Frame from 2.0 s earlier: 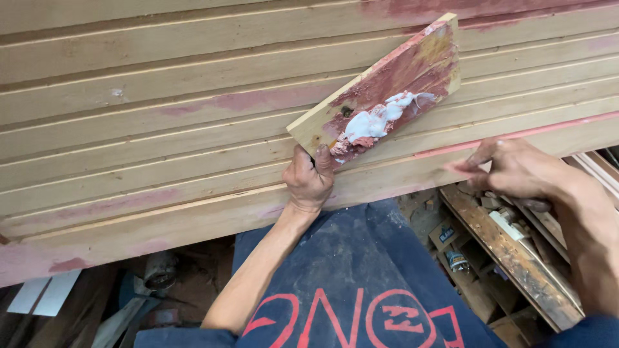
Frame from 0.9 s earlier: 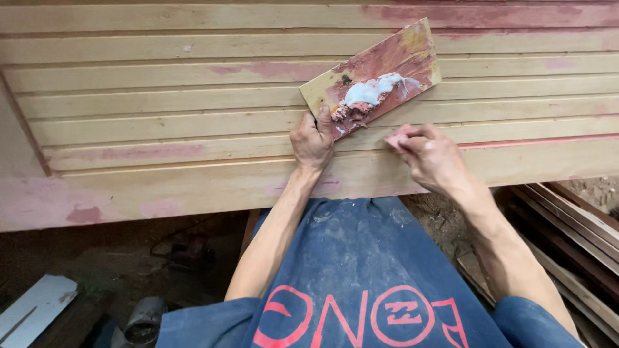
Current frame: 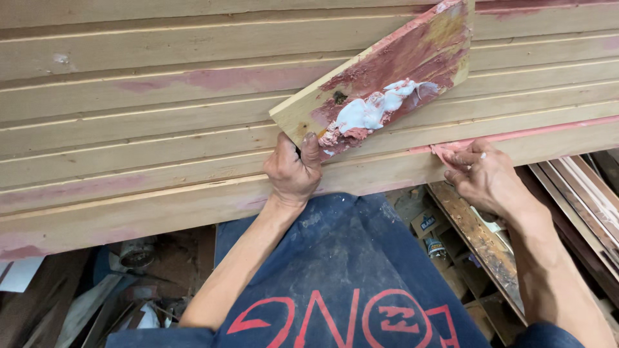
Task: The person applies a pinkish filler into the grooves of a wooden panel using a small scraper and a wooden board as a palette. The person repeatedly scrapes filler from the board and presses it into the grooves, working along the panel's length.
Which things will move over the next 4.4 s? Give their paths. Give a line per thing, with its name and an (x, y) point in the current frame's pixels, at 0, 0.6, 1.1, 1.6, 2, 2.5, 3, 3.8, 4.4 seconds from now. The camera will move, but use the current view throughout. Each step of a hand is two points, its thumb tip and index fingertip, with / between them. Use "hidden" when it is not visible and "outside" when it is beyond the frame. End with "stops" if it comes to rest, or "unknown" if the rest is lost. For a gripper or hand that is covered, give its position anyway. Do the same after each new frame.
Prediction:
wooden palette board with filler: (382, 85) (381, 79) (378, 80) (387, 78) (384, 77) (386, 74) (374, 105) (288, 89) (306, 80)
small pink-stained scraper: (447, 155) (471, 153) (454, 151) (430, 161) (414, 154) (420, 171) (389, 143) (394, 163) (400, 179)
left hand: (315, 134)/(301, 128) (315, 133)/(301, 125) (312, 131)/(298, 126) (318, 131)/(303, 125) (316, 132)/(302, 123) (318, 129)/(305, 119) (309, 134)/(313, 139) (224, 120)/(225, 122) (244, 113)/(241, 113)
right hand: (451, 175)/(449, 157) (479, 175)/(476, 154) (462, 163)/(476, 160) (438, 183)/(434, 159) (410, 178)/(414, 161) (425, 179)/(416, 165) (370, 163)/(384, 150) (387, 173)/(383, 163) (412, 187)/(424, 159)

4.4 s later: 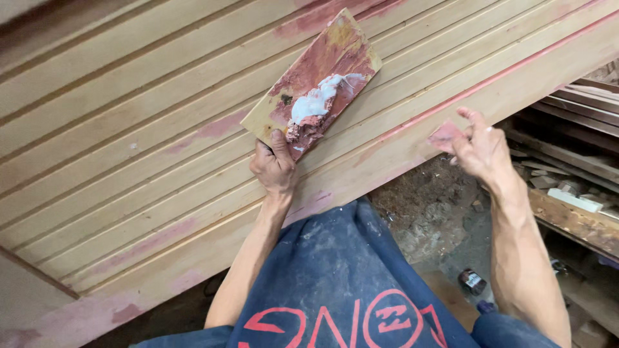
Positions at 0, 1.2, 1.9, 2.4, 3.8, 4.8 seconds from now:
wooden palette board with filler: (314, 87) (315, 67) (316, 79) (317, 80) (323, 76) (325, 77)
small pink-stained scraper: (446, 137) (354, 159) (347, 113) (412, 115) (423, 117) (440, 109)
left hand: (277, 130)/(279, 134) (280, 119)/(277, 118) (287, 120)/(290, 131) (287, 123)/(287, 129) (291, 125)/(285, 128) (290, 125)/(282, 124)
right hand: (461, 139)/(463, 109) (355, 163)/(351, 139) (366, 132)/(352, 117) (423, 130)/(414, 110) (432, 131)/(425, 118) (452, 125)/(442, 110)

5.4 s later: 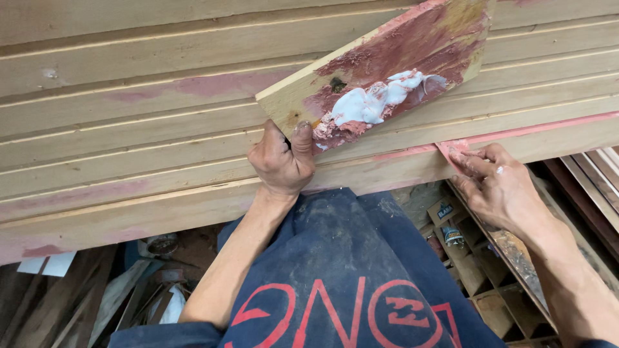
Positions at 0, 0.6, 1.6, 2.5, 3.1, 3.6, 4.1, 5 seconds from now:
wooden palette board with filler: (382, 75) (382, 78) (385, 79) (374, 78) (363, 82) (393, 86) (373, 78) (339, 78)
small pink-stained scraper: (453, 153) (482, 160) (483, 179) (365, 189) (488, 155) (457, 160) (380, 131) (341, 150)
left hand: (307, 123)/(292, 114) (306, 124)/(292, 115) (306, 126)/(294, 117) (305, 129)/(295, 116) (301, 134)/(289, 126) (325, 121)/(323, 120) (309, 97)/(307, 109) (273, 105)/(275, 118)
right hand: (460, 179)/(459, 158) (491, 177)/(496, 162) (495, 195)/(488, 167) (380, 195)/(392, 151) (483, 161)/(489, 145) (448, 184)/(457, 171) (395, 152)/(386, 137) (362, 181)/(338, 160)

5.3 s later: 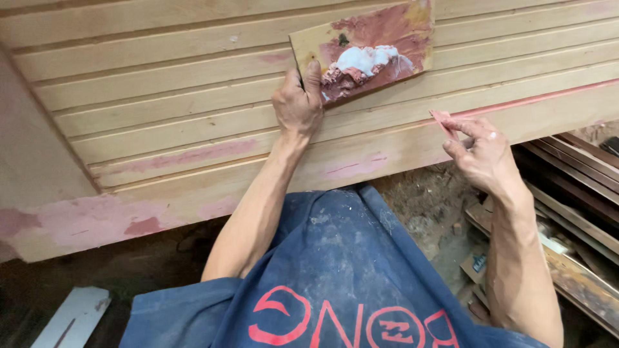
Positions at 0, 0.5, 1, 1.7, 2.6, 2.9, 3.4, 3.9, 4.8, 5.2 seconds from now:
wooden palette board with filler: (366, 51) (375, 42) (376, 35) (378, 40) (384, 41) (385, 41) (386, 48) (386, 48) (387, 71) (391, 70)
small pink-stained scraper: (443, 123) (436, 127) (439, 126) (451, 129) (436, 134) (435, 137) (458, 156) (408, 159) (406, 152) (395, 111)
left hand: (318, 66)/(311, 84) (324, 71)/(309, 69) (325, 66)/(310, 60) (326, 70)/(310, 70) (329, 71)/(312, 62) (331, 71)/(314, 63) (334, 75)/(317, 68) (333, 76)/(315, 65) (337, 88)/(326, 101) (339, 84)/(329, 96)
right hand: (448, 144)/(447, 121) (445, 141)/(440, 130) (449, 141)/(441, 127) (461, 148)/(451, 132) (445, 157)/(442, 138) (443, 154)/(443, 144) (473, 161)/(475, 125) (421, 162)/(433, 131) (408, 168)/(410, 144) (395, 141)/(398, 119)

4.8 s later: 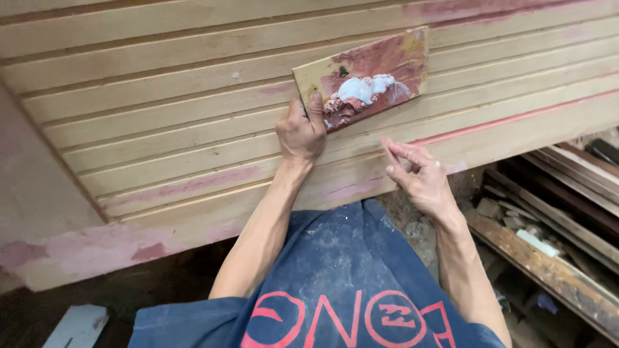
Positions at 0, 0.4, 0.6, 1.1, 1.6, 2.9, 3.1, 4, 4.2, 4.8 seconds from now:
wooden palette board with filler: (365, 77) (368, 77) (369, 80) (356, 75) (358, 58) (363, 57) (362, 54) (366, 56) (368, 60) (363, 64)
small pink-stained scraper: (390, 152) (375, 114) (373, 117) (452, 125) (431, 133) (436, 140) (424, 135) (446, 155) (439, 157) (358, 179)
left hand: (320, 94)/(311, 108) (321, 91)/(313, 105) (322, 93)/(314, 107) (312, 89)/(305, 104) (313, 80)/(300, 79) (316, 82)/(303, 82) (316, 79)/(304, 79) (319, 80)/(307, 82) (320, 82)/(307, 85) (315, 85)/(304, 88)
right hand: (393, 167)/(393, 144) (379, 142)/(379, 121) (376, 137)/(374, 119) (456, 139)/(453, 122) (442, 145)/(439, 134) (441, 155)/(438, 149) (434, 151)/(428, 136) (452, 153)/(460, 126) (446, 155)/(457, 128) (369, 179)/(376, 145)

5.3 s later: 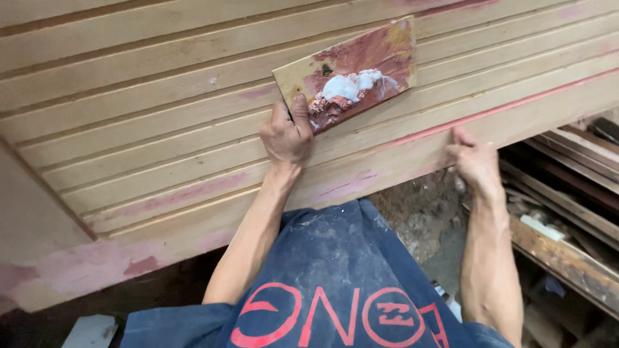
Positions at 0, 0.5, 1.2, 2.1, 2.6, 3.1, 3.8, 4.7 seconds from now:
wooden palette board with filler: (348, 75) (342, 85) (331, 76) (324, 63) (326, 60) (327, 60) (329, 63) (325, 66)
small pink-stained scraper: (454, 138) (372, 121) (357, 127) (390, 130) (415, 142) (409, 129) (426, 137) (423, 157)
left hand: (303, 97)/(296, 109) (292, 99)/(290, 119) (284, 95)/(280, 118) (272, 94)/(262, 101) (271, 89)/(262, 95) (274, 92)/(264, 100) stops
right hand: (448, 148)/(448, 132) (382, 141)/(377, 122) (353, 136)/(353, 126) (396, 145)/(396, 129) (424, 151)/(416, 141) (416, 145)/(417, 128) (439, 156)/(435, 139) (438, 156)/(436, 127)

